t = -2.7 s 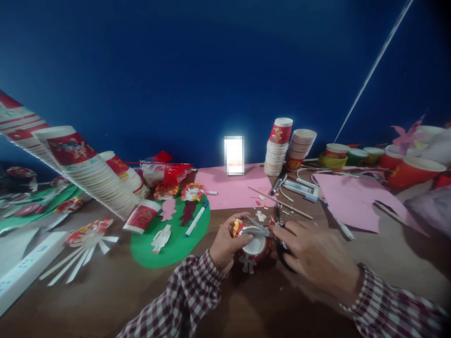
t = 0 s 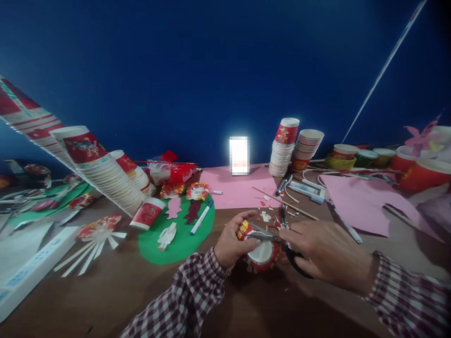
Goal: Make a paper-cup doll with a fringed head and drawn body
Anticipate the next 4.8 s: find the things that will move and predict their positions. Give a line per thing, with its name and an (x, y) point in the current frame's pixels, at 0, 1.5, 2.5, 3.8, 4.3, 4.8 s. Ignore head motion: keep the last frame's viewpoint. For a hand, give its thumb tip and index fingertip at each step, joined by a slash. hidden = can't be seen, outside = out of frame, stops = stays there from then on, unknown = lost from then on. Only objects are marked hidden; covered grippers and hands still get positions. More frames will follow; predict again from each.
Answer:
fringed red and yellow paper cup base: (259, 249) (260, 251) (260, 245) (267, 256) (265, 253) (265, 253)
black-handled scissors: (275, 238) (274, 239) (282, 232) (281, 240) (277, 237) (276, 236)
left hand: (265, 243)/(256, 213) (266, 247)/(258, 215) (263, 239)/(249, 211) (270, 253)/(262, 231) (269, 250)/(257, 227) (269, 250)/(257, 228)
right hand: (295, 251)/(287, 245) (296, 252)/(290, 246) (298, 249)/(296, 238) (302, 247)/(290, 245) (300, 247)/(289, 242) (298, 243)/(287, 240)

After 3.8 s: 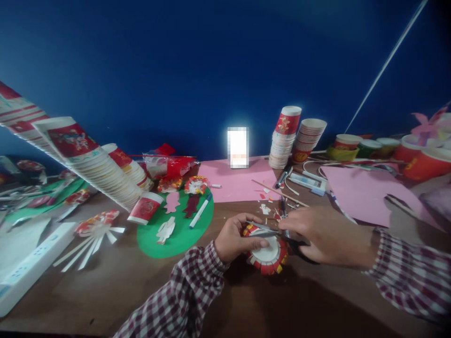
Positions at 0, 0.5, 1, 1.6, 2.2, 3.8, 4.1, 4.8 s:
fringed red and yellow paper cup base: (266, 249) (264, 245) (264, 245) (265, 247) (265, 248) (263, 244) (251, 236) (253, 229)
black-handled scissors: (280, 233) (276, 230) (275, 229) (276, 230) (277, 231) (282, 215) (279, 218) (271, 226)
left hand: (270, 246)/(261, 224) (268, 243)/(256, 220) (268, 242)/(256, 221) (271, 247)/(258, 223) (271, 247)/(258, 224) (271, 242)/(255, 236) (264, 232)/(249, 229) (259, 225)/(247, 222)
right hand: (301, 239)/(290, 237) (300, 239)/(289, 234) (298, 235)/(287, 232) (296, 238)/(285, 233) (297, 238)/(287, 234) (270, 234)/(269, 224) unknown

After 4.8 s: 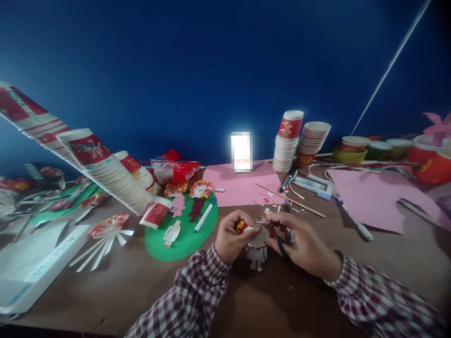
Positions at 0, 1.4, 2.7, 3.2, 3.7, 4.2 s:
fringed red and yellow paper cup base: (256, 234) (262, 226) (255, 228) (256, 233) (255, 232) (258, 235)
black-handled scissors: (275, 231) (279, 251) (278, 215) (278, 217) (281, 215) (281, 213)
left hand: (262, 229)/(251, 227) (251, 213)/(255, 211) (260, 224)/(253, 216) (263, 228)/(257, 222) (262, 225)/(255, 219) (266, 229)/(260, 223)
right hand: (268, 238)/(265, 220) (285, 235)/(267, 227) (265, 227)/(267, 213) (272, 224)/(271, 211) (270, 225)/(271, 210) (269, 229)/(272, 214)

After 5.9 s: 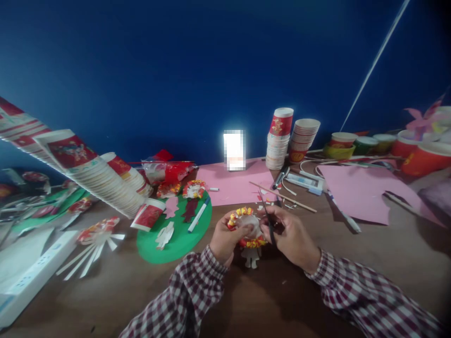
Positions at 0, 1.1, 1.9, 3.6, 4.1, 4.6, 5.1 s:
fringed red and yellow paper cup base: (247, 228) (229, 215) (231, 216) hidden (230, 215) stops
black-handled scissors: (268, 216) (259, 221) stops
left hand: (255, 225)/(245, 215) (234, 209)/(230, 207) (239, 213)/(233, 204) unknown
right hand: (261, 228)/(258, 216) (273, 229)/(258, 219) (262, 233)/(254, 220) (275, 227)/(259, 216) (268, 227)/(258, 217) (268, 226)/(259, 218) (272, 226)/(259, 219)

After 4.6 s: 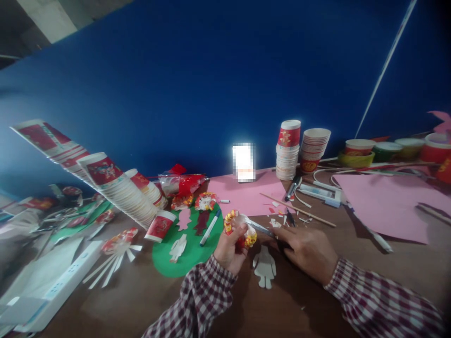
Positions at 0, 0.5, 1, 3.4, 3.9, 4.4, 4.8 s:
fringed red and yellow paper cup base: (240, 229) (241, 229) (243, 229) (247, 235) stops
black-handled scissors: (271, 233) (271, 235) (293, 210) (275, 255) stops
left hand: (249, 223)/(241, 220) (248, 223)/(241, 221) (247, 224)/(245, 221) (255, 230)/(248, 231) unknown
right hand: (282, 241)/(271, 231) (286, 241)/(271, 233) (308, 223)/(307, 213) (270, 271)/(271, 269) (271, 272)/(270, 269) (270, 270)/(273, 272) (269, 272)/(277, 276)

